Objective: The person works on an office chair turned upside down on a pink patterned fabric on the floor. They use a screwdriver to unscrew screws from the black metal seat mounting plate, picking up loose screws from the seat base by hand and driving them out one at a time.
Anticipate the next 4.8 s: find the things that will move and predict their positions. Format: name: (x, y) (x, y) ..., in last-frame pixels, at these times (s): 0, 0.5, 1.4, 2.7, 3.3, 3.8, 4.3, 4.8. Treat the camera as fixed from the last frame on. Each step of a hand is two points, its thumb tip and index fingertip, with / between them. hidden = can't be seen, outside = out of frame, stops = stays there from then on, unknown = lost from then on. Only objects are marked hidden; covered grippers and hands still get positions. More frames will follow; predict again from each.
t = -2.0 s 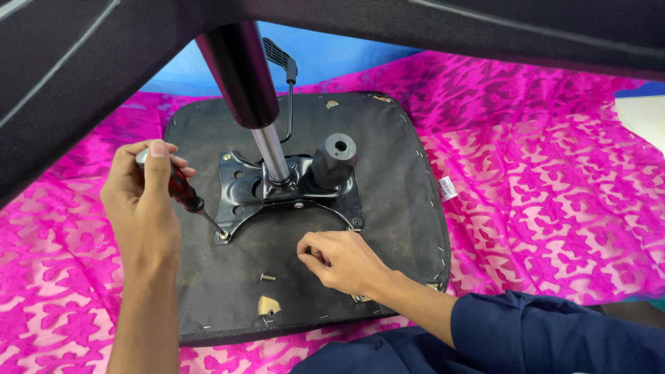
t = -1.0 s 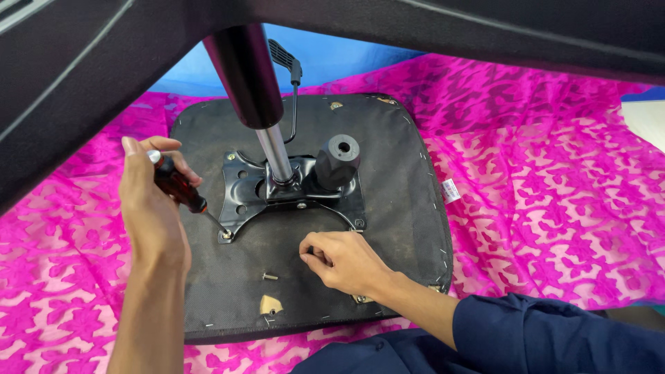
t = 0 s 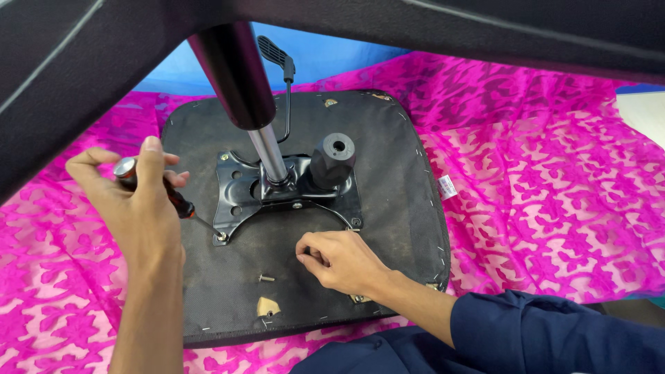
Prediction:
red and black screwdriver: (176, 201) (180, 198) (178, 199) (185, 198) (185, 215) (185, 203) (196, 212) (184, 218)
left hand: (150, 147)/(120, 158) (152, 158)/(157, 162) (133, 152)/(155, 146) (160, 164)/(164, 166) (168, 156)/(180, 160) (130, 163)/(173, 151) (197, 166)/(166, 189) (172, 166)/(180, 178)

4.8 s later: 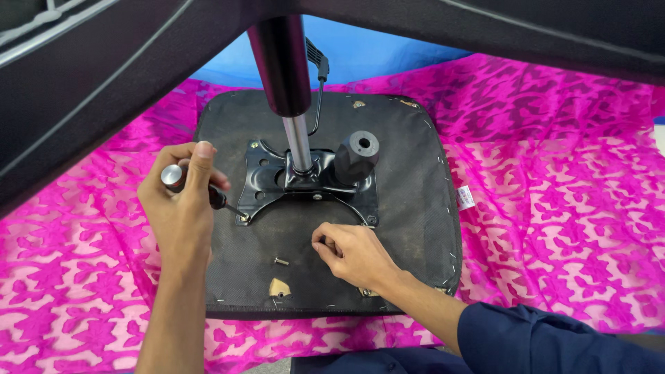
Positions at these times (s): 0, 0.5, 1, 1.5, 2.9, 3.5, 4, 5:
red and black screwdriver: (212, 195) (206, 192) (232, 190) (224, 193) (228, 198) (217, 211) (219, 211) (212, 204)
left hand: (207, 146)/(211, 157) (165, 154)/(192, 155) (234, 151)/(209, 169) (234, 146)/(236, 176) (181, 164)/(227, 170) (179, 178)/(219, 188) (181, 178)/(223, 193) (158, 172)/(206, 179)
right hand: (315, 248)/(317, 243) (317, 249)/(320, 244) (321, 250)/(322, 245) (326, 251)/(325, 246) (334, 253)/(334, 246) (333, 249)/(333, 244) stops

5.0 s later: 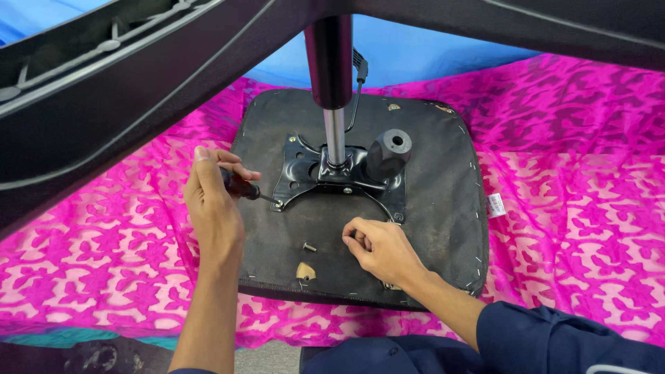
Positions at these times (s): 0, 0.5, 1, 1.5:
red and black screwdriver: (241, 187) (240, 186) (262, 183) (254, 181)
left hand: (197, 153)/(238, 164) (191, 151)/(219, 153) (268, 148)/(256, 161) (265, 135)/(275, 148)

